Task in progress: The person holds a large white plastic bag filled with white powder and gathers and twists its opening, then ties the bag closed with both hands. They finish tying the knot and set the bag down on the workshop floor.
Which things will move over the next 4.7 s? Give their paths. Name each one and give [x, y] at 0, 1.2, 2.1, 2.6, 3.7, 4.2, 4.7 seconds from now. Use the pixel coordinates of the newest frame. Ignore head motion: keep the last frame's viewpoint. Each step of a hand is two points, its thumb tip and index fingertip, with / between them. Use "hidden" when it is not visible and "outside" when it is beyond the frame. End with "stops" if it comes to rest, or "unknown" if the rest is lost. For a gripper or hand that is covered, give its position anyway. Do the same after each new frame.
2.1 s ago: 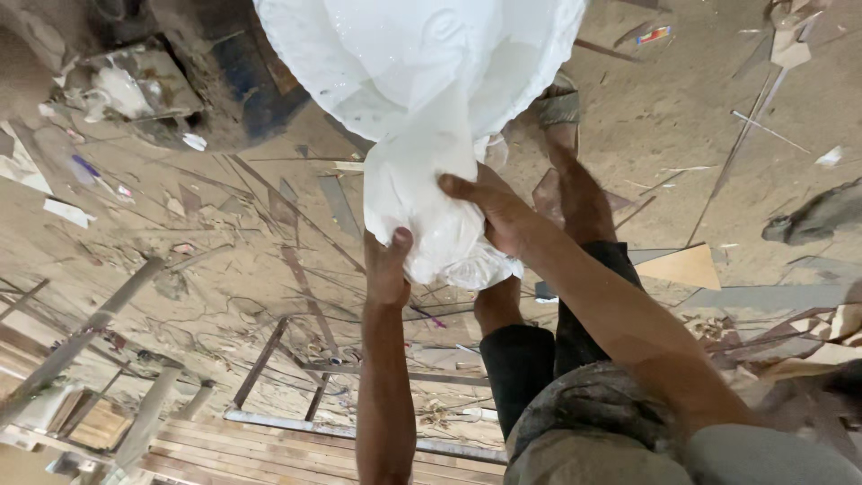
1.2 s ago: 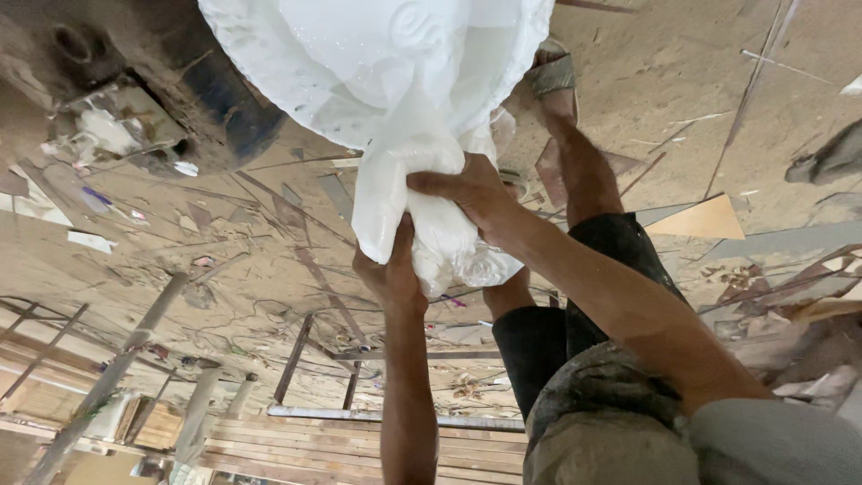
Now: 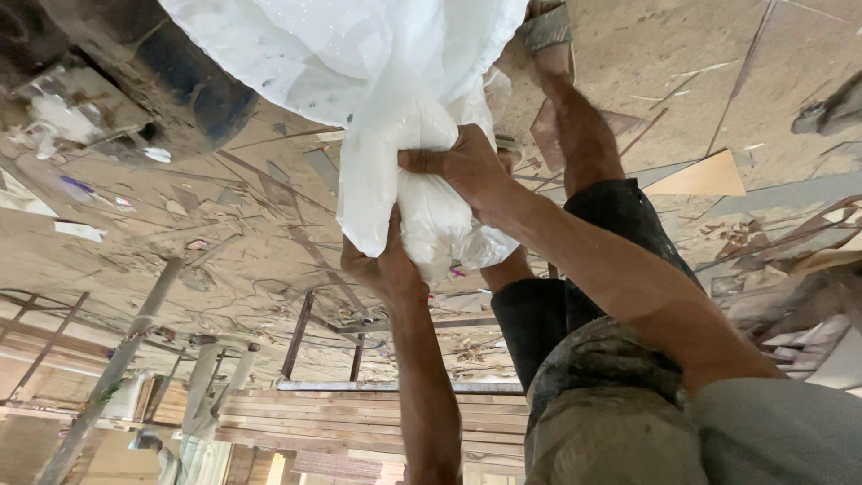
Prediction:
white plastic bag: [411, 178] [400, 168] [413, 157] [417, 156] [416, 150] [404, 143] [396, 141]
left hand: [394, 206]/[375, 195] [385, 200]/[375, 190] [396, 195]/[379, 180] [399, 194]/[387, 179] [405, 193]/[398, 182] [422, 190]/[411, 178] [420, 196]/[415, 194]
right hand: [401, 162]/[398, 149] [398, 146]/[393, 137] [404, 136]/[399, 128] [406, 136]/[399, 124] [415, 131]/[408, 125] [409, 167]/[390, 142] [380, 162]/[380, 122]

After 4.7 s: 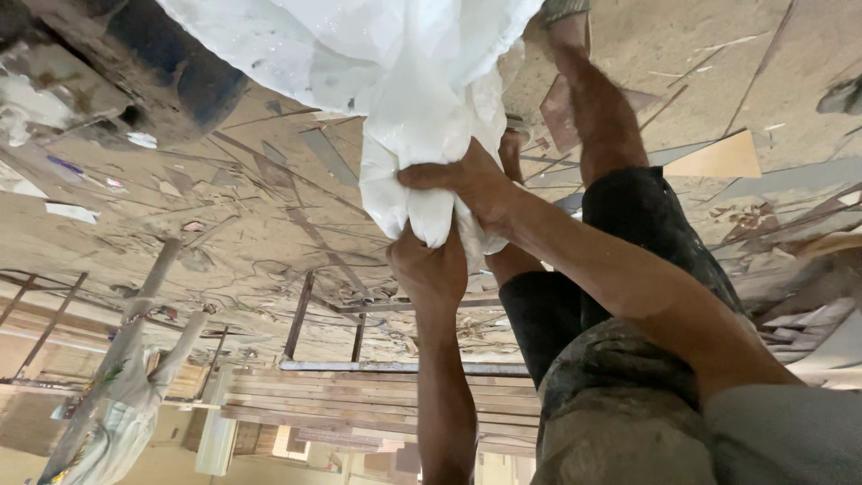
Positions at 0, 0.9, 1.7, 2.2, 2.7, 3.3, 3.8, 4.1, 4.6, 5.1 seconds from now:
white plastic bag: [424, 151] [412, 177] [398, 212] [390, 217] [389, 216] [489, 177] [411, 176] [361, 220] [311, 235] [304, 263]
left hand: [449, 209]/[443, 205] [459, 234]/[393, 199] outside/[470, 455] outside/[483, 463] outside/[464, 465] [398, 136]/[424, 111] [380, 286]/[417, 180] [395, 288]/[386, 240] [336, 303]/[327, 252] [268, 304]/[276, 266]
right hand: [409, 176]/[405, 129] [402, 159]/[395, 134] [392, 182]/[373, 165] [382, 188]/[362, 168] [384, 184]/[361, 165] [511, 156]/[469, 130] [447, 92]/[398, 63] [367, 173]/[339, 154] [309, 204]/[309, 186] [298, 278]/[291, 259]

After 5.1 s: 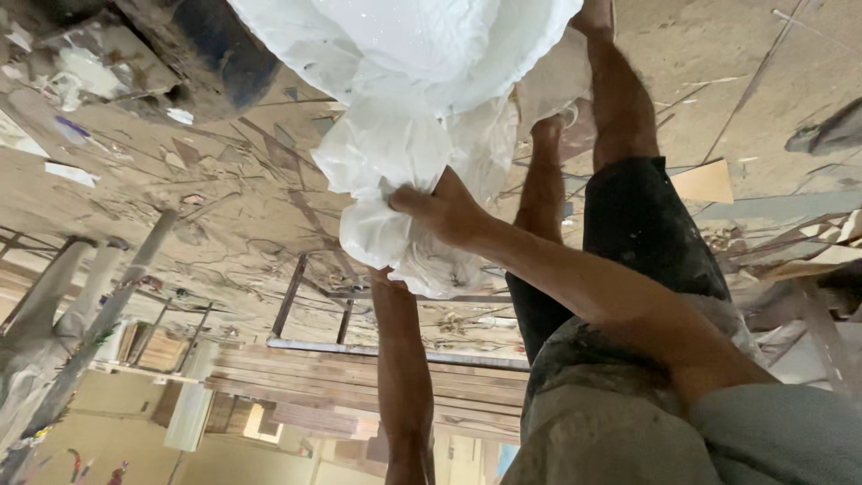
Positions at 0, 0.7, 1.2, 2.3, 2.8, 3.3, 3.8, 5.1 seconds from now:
white plastic bag: [397, 186] [401, 185] [403, 190] [429, 203] [437, 203] [449, 205] [455, 207] [447, 214]
left hand: [361, 220]/[362, 190] [395, 231]/[388, 206] [405, 253]/[404, 246] [453, 264]/[425, 248] [462, 266]/[431, 249] [472, 259]/[462, 237] [478, 257]/[458, 239] [471, 253]/[465, 247]
right hand: [395, 196]/[386, 180] [370, 226]/[386, 162] [381, 195]/[381, 137] [397, 115]/[377, 131] [410, 80]/[387, 106] [411, 111]/[400, 115] [422, 120]/[413, 112] [424, 200]/[420, 138]

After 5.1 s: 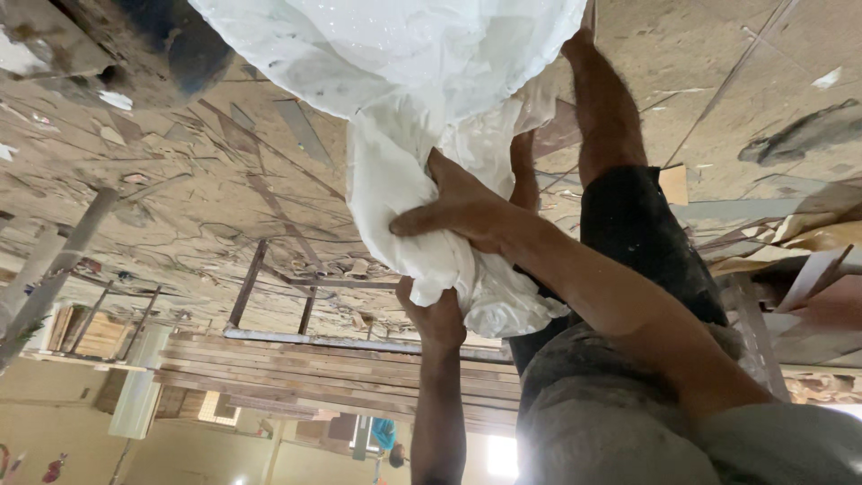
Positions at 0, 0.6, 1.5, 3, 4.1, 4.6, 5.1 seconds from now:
white plastic bag: [420, 236] [420, 227] [426, 227] [437, 240] [447, 234] [454, 236] [460, 234]
left hand: [443, 273]/[437, 266] [442, 274]/[443, 257] [444, 273]/[446, 265] [450, 276]/[450, 267] [458, 271]/[458, 260] [469, 266]/[469, 257] [468, 264]/[467, 255]
right hand: [398, 230]/[393, 154] [398, 184]/[384, 158] [375, 144]/[382, 129] [402, 98]/[370, 132] [396, 108]/[397, 136] [416, 85]/[375, 129] [422, 89]/[417, 117]

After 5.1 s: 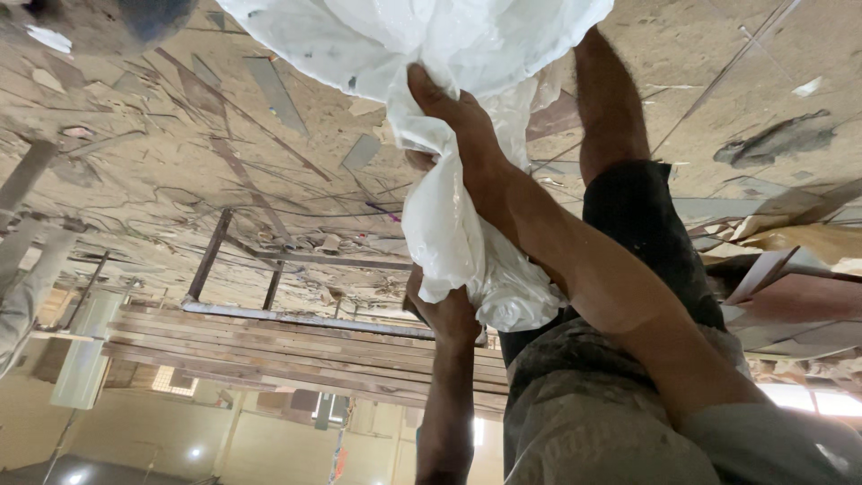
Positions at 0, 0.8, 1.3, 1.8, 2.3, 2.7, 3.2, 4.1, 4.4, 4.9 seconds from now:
white plastic bag: [447, 226] [451, 223] [462, 187] [458, 167] [452, 172] [442, 196] [452, 203] [453, 221] stops
left hand: [452, 257]/[452, 247] [457, 251]/[451, 231] [467, 218]/[458, 195] [482, 237]/[427, 190] [497, 236]/[425, 180] [457, 229]/[452, 182] [465, 255]/[507, 209] [494, 257]/[492, 240] stops
right hand: [419, 66]/[409, 97] [428, 58]/[414, 99] [453, 231]/[431, 162] [456, 180]/[446, 148] [466, 194]/[419, 162] [441, 180]/[418, 141] [439, 180]/[407, 117] [420, 65]/[372, 82] [380, 88]/[370, 114] [380, 110]/[387, 124]

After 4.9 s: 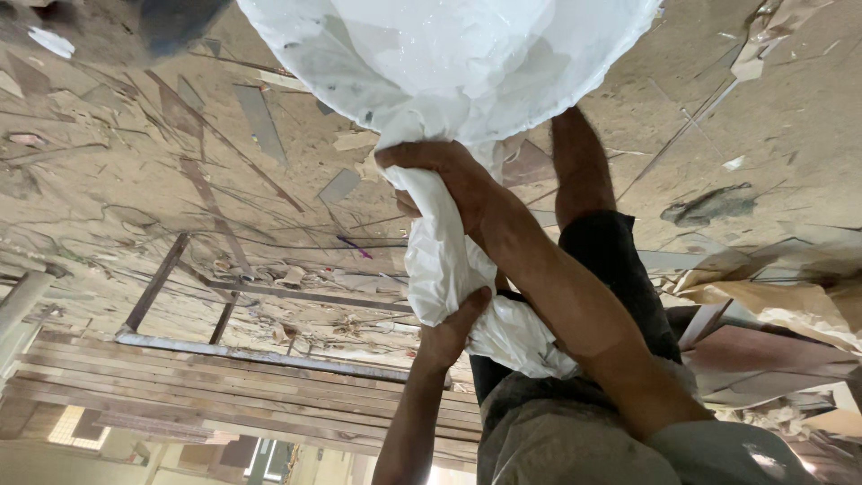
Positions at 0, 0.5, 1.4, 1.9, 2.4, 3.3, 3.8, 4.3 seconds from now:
white plastic bag: [444, 263] [451, 262] [447, 263] [449, 263] [449, 263] [447, 256] [438, 244] [464, 198]
left hand: [485, 294]/[479, 279] [489, 292]/[483, 277] [482, 292]/[474, 273] [482, 295]/[476, 277] [486, 295]/[477, 275] [481, 290]/[473, 268] [482, 269]/[474, 250] [497, 217]/[489, 186]
right hand: [391, 154]/[395, 167] [396, 140]/[412, 159] [414, 104]/[400, 141] [410, 123]/[440, 156] [437, 95]/[405, 142] [429, 110]/[440, 144] [453, 156]/[406, 132] [446, 207]/[440, 155]

